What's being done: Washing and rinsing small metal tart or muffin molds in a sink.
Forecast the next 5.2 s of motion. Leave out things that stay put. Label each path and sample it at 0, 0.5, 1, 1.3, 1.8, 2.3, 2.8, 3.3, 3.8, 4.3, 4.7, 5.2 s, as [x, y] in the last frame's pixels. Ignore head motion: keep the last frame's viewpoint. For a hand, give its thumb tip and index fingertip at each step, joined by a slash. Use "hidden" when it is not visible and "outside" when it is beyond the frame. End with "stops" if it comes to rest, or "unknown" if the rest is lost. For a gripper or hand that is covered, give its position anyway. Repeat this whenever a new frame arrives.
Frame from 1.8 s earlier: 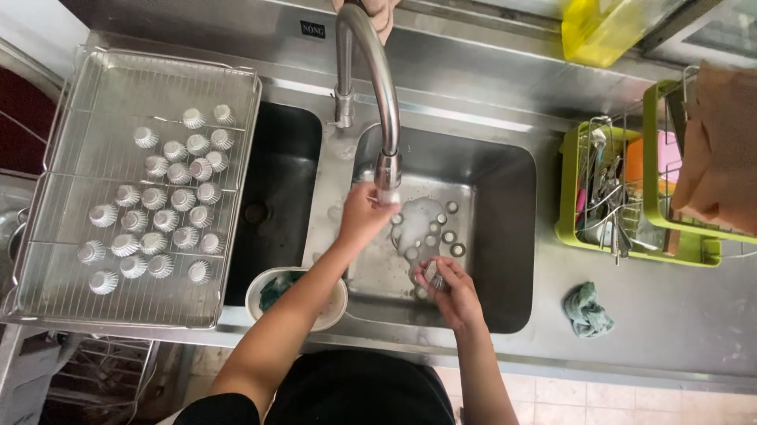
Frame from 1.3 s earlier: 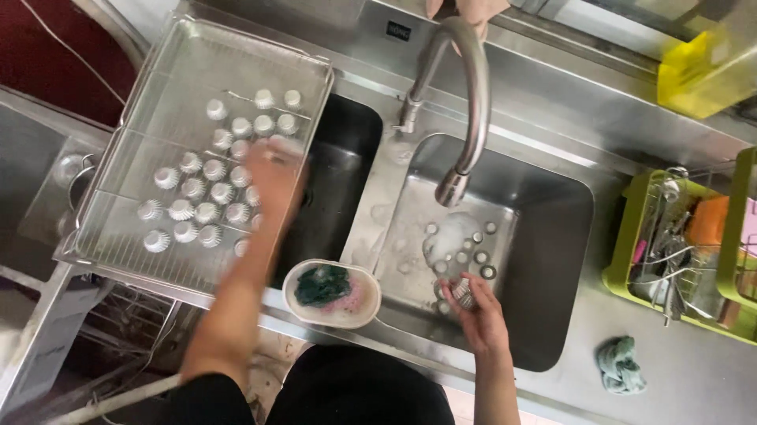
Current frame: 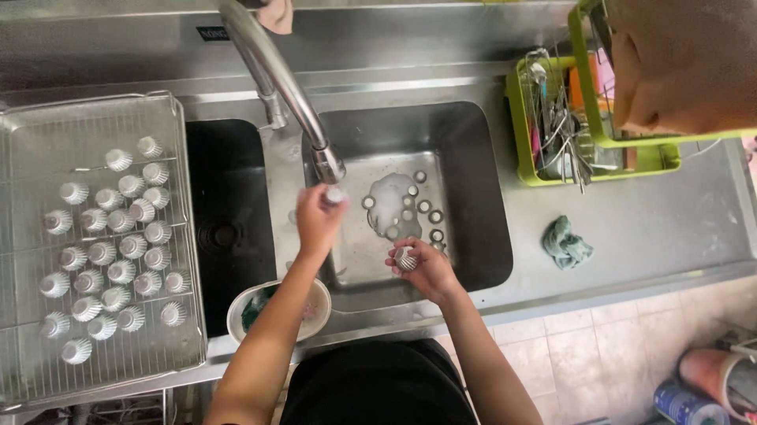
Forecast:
small fluted metal mold: [335, 196] [337, 191] [321, 187] [352, 218] [30, 266] [51, 267] stops
small fluted metal mold: hidden hidden hidden hidden hidden hidden [338, 198] [342, 202] [343, 198] [349, 242] [24, 295] [39, 301]
stack of fluted metal molds: [406, 257] [407, 257] [397, 260] [388, 262] [381, 255] [353, 253] [393, 247] [424, 253] [414, 251] [412, 246] [405, 242] [357, 248]
left hand: [351, 204]/[338, 190] [330, 194]/[341, 197] [316, 188]/[329, 184] [349, 208]/[350, 204] [38, 262]/[10, 274] [361, 276]/[356, 234] [354, 207]/[340, 195] [344, 204]/[339, 190] [334, 193]/[344, 194] [357, 251]/[349, 239] [38, 288]/[16, 299] [362, 274]/[352, 230]
right hand: [411, 251]/[398, 245] [411, 247]/[401, 245] [399, 256]/[395, 248] [389, 257]/[386, 249] [382, 250]/[377, 243] [363, 243]/[357, 238] [400, 238]/[392, 234] [434, 244]/[426, 244] [425, 240]/[418, 243] [421, 237]/[415, 238] [413, 231]/[406, 234] [368, 235]/[356, 234]

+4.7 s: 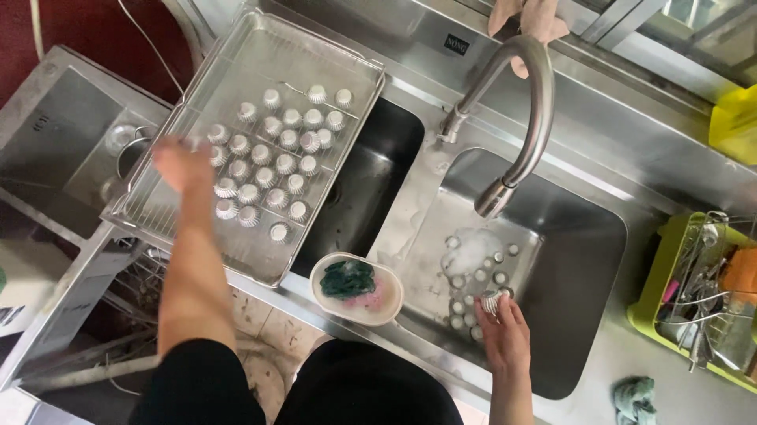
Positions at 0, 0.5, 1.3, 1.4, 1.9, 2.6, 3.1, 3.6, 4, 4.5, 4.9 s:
small fluted metal mold: hidden hidden [468, 231] [472, 237] [470, 227] [435, 255] [186, 172] [192, 177] stops
small fluted metal mold: hidden hidden hidden hidden hidden hidden hidden hidden [463, 233] [470, 232] [480, 246]
stack of fluted metal molds: [492, 303] [460, 281] [508, 316] [509, 320] [505, 311] [496, 312] [483, 301] [467, 284] [506, 301] [518, 328] [507, 320]
left hand: [207, 146]/[190, 143] [456, 306]/[471, 265] [477, 248]/[470, 228] [478, 250]/[474, 226] [457, 222]/[461, 224] [431, 262]/[435, 256] [201, 170]/[177, 170] [467, 301]/[481, 274] [479, 244]/[468, 228] [476, 241]/[473, 226] [470, 235]/[482, 236]
right hand: [508, 299]/[497, 297] [475, 276]/[459, 268] [525, 314]/[511, 309] [528, 318]/[515, 314] [523, 309]/[510, 304] [511, 309]/[502, 300] [491, 304]/[488, 289] [479, 286]/[471, 272] [514, 302]/[509, 290] [529, 332]/[521, 321] [519, 323]/[513, 313]

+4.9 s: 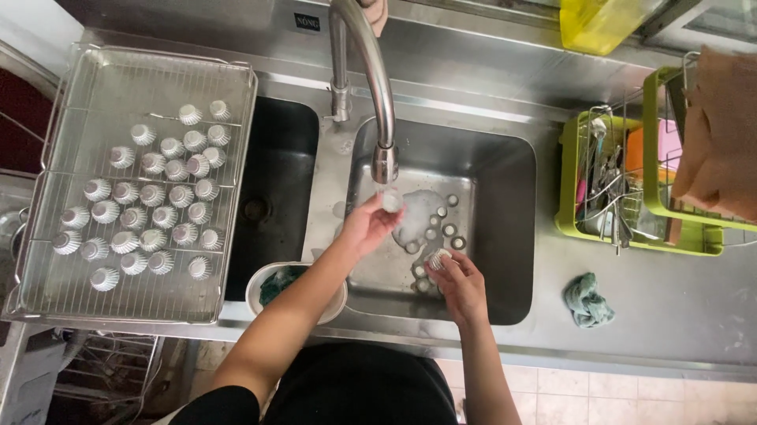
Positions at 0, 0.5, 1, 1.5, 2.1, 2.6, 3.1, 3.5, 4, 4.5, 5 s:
small fluted metal mold: [390, 201] [389, 190] [343, 208] [274, 238] [175, 281] stops
small fluted metal mold: hidden hidden hidden hidden [393, 219] [399, 197] [393, 196] [389, 189] [385, 182] [175, 251] [145, 280]
stack of fluted metal molds: [439, 259] [428, 254] [424, 248] [400, 239] [419, 234] [452, 254] [452, 256] [449, 257] [448, 255] [435, 251] [384, 236]
left hand: [379, 194]/[394, 191] [397, 201]/[384, 189] [357, 209]/[348, 202] [214, 259]/[173, 252] [403, 236]/[393, 212] [408, 210]/[396, 190] [379, 189]/[394, 195] [376, 184]/[389, 186] [383, 179]/[387, 172] [199, 243]/[171, 252] [358, 263]/[349, 215]
right hand: [448, 257]/[444, 251] [436, 253]/[432, 247] [432, 249]/[433, 246] [408, 237]/[403, 228] [429, 236]/[420, 226] [460, 256]/[453, 247] [462, 255]/[454, 248] [459, 256]/[451, 248] [458, 258]/[451, 251] [441, 251]/[436, 239] [394, 236]/[386, 225]

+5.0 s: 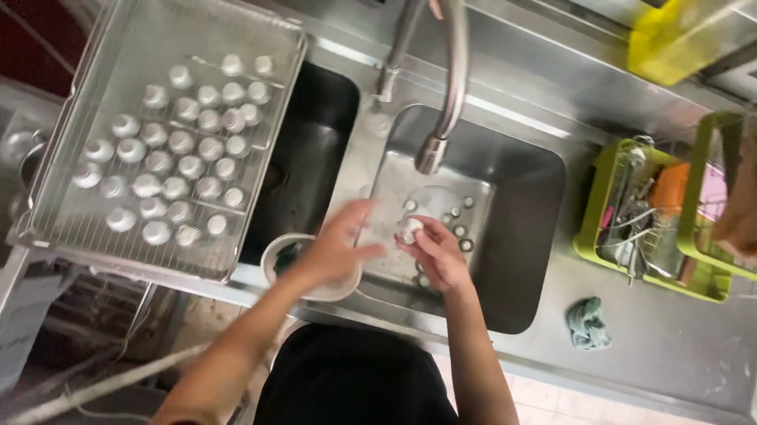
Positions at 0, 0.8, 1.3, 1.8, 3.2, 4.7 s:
small fluted metal mold: hidden [415, 180] [414, 182] [422, 195] [140, 247] [140, 247]
stack of fluted metal molds: [409, 230] [471, 259] [469, 256] [465, 258] [414, 203] [428, 197]
left hand: [383, 253]/[381, 204] [425, 189]/[413, 169] [401, 173]/[413, 177] [425, 200]/[421, 179] [264, 213]/[260, 200] [426, 212]/[425, 193]
right hand: [420, 231]/[411, 219] [482, 259]/[472, 250] [486, 255]/[471, 247] [481, 259]/[468, 250] [428, 208]/[417, 204] [434, 197]/[427, 194]

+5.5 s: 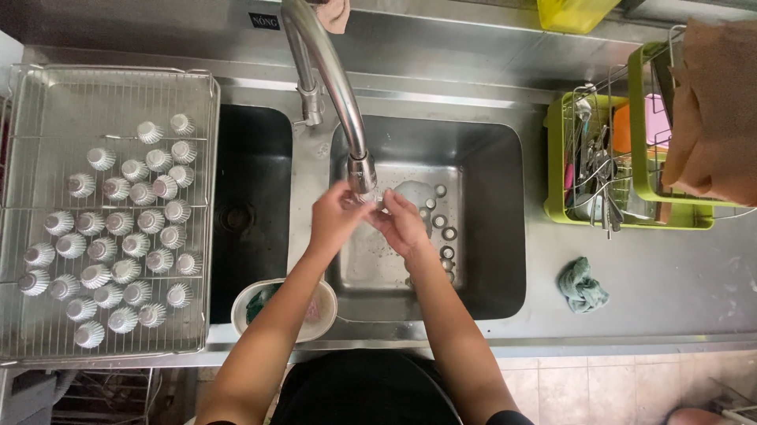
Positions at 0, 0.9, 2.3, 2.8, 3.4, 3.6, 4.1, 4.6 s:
small fluted metal mold: [364, 201] [349, 191] [347, 194] [295, 223] [50, 306] stops
stack of fluted metal molds: [376, 202] [373, 197] [370, 199] [362, 192] [310, 212] [240, 237] [40, 278] hidden
green scouring pad: [259, 302] [259, 302] [259, 302] [259, 302] [259, 302] [259, 302] [259, 302] [292, 260]
left hand: [371, 206]/[363, 192] [362, 202]/[351, 179] [339, 186]/[343, 187] [306, 233]/[291, 216] [166, 278]/[138, 258] [252, 257]/[233, 222] [58, 290]/[33, 296] [288, 291]/[284, 269]
right hand: [385, 194]/[377, 196] [370, 199]/[373, 195] [370, 186]/[363, 177] [375, 182]/[369, 178] [317, 214]/[316, 206] [254, 239]/[253, 229] [375, 174]/[374, 173] [416, 238]/[423, 238]

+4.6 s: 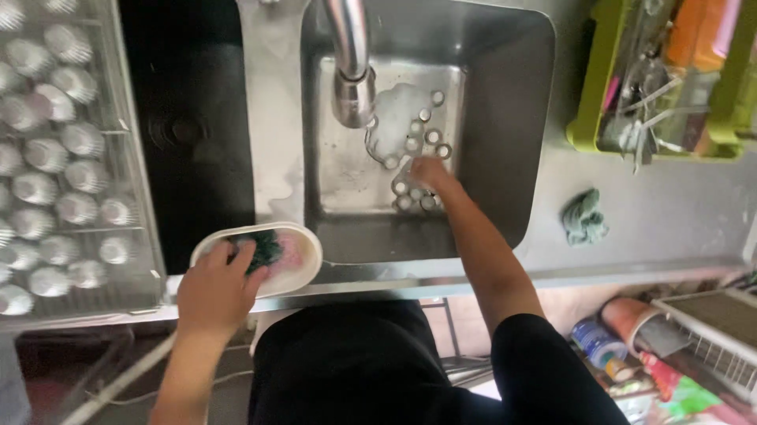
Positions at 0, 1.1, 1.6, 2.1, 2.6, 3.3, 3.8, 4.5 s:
green scouring pad: [257, 249] [226, 252] [438, 239] [480, 297] [413, 249] [339, 215] [220, 230] [322, 259]
small fluted metal mold: hidden [395, 196] [417, 201] [446, 232] [425, 220] [349, 188] [278, 158] [278, 158]
left hand: [257, 273]/[248, 246] [236, 248]/[231, 242] [434, 233]/[422, 190] [464, 271]/[464, 226] [408, 218]/[394, 210] [348, 200]/[336, 185] [249, 204]/[232, 186] [317, 229]/[327, 217]
right hand: [407, 176]/[416, 176] [387, 198]/[386, 200] [427, 173]/[394, 177] [441, 222]/[437, 210] [432, 231]/[420, 200] [349, 187]/[353, 187] [296, 144]/[306, 164] [344, 147]/[312, 178]

